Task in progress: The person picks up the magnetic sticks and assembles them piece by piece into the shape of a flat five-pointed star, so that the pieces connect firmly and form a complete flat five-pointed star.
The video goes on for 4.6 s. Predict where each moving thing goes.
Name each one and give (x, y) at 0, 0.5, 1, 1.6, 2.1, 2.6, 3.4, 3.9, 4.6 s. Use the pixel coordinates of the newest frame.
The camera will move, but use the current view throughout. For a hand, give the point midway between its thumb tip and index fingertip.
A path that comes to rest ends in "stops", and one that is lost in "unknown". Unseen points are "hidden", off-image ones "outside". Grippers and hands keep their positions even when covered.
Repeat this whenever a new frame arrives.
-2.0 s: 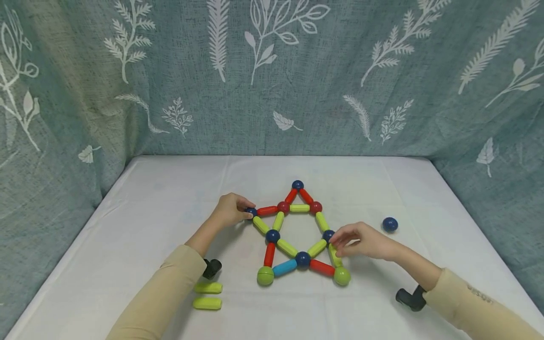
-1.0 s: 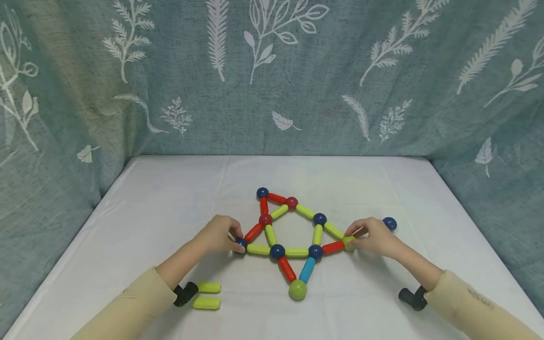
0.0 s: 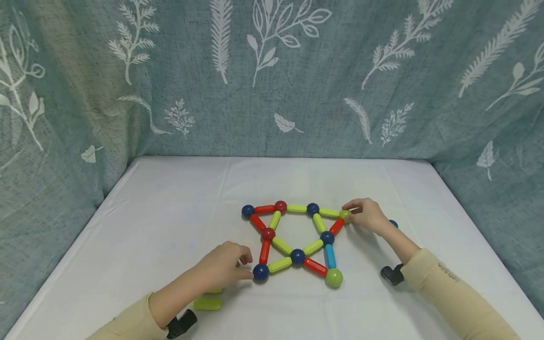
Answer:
lime green magnetic stick: (213, 291) (213, 291) (209, 284) (255, 213) (285, 190) (290, 195) stops
left hand: (243, 268) (205, 280) (197, 281) (240, 213) (271, 191) (274, 199) (248, 198) (243, 208) (241, 212)
right hand: (331, 211) (331, 211) (331, 211) (331, 211) (332, 211) (332, 211) (332, 211) (330, 219) (322, 267)

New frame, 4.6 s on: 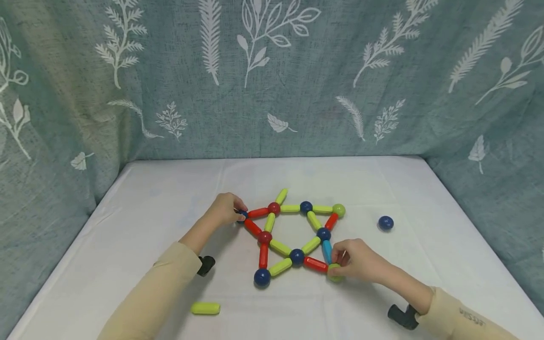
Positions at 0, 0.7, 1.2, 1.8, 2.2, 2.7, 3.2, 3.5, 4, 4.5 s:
lime green magnetic stick: (282, 196) (258, 208) (251, 217) (249, 223) stops
lime green magnetic stick: (206, 309) (206, 309) (206, 309) (206, 309) (206, 309) (205, 308) (225, 236) (246, 205) (258, 207) (257, 209)
left hand: (236, 213) (232, 249) (240, 264) (244, 271) (207, 298) (192, 306) (211, 235) (232, 205) (243, 204) (239, 204)
right hand: (318, 266) (328, 234) (325, 218) (323, 211) stops

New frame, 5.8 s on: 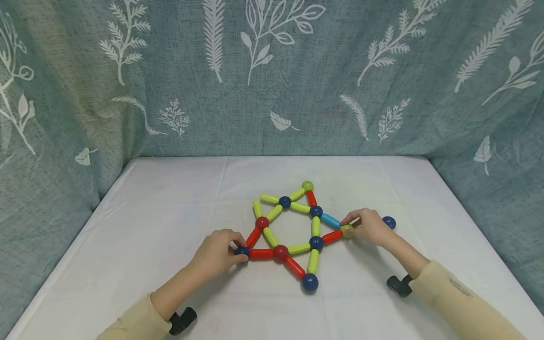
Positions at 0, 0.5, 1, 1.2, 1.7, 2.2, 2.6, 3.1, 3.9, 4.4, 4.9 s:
lime green magnetic stick: (258, 209) (275, 198) (285, 197) stops
lime green magnetic stick: (269, 199) (290, 196) (301, 197) stops
dark blue magnetic ball: (388, 223) (388, 223) (388, 223) (388, 223) (388, 223) (386, 223) (374, 216) (328, 187) (292, 185) stops
left hand: (238, 253) (234, 227) (238, 214) stops
right hand: (329, 228) (328, 256) (324, 273) (324, 273) (355, 224) (368, 217) (358, 211) (317, 183) (279, 182) (281, 186) (281, 189)

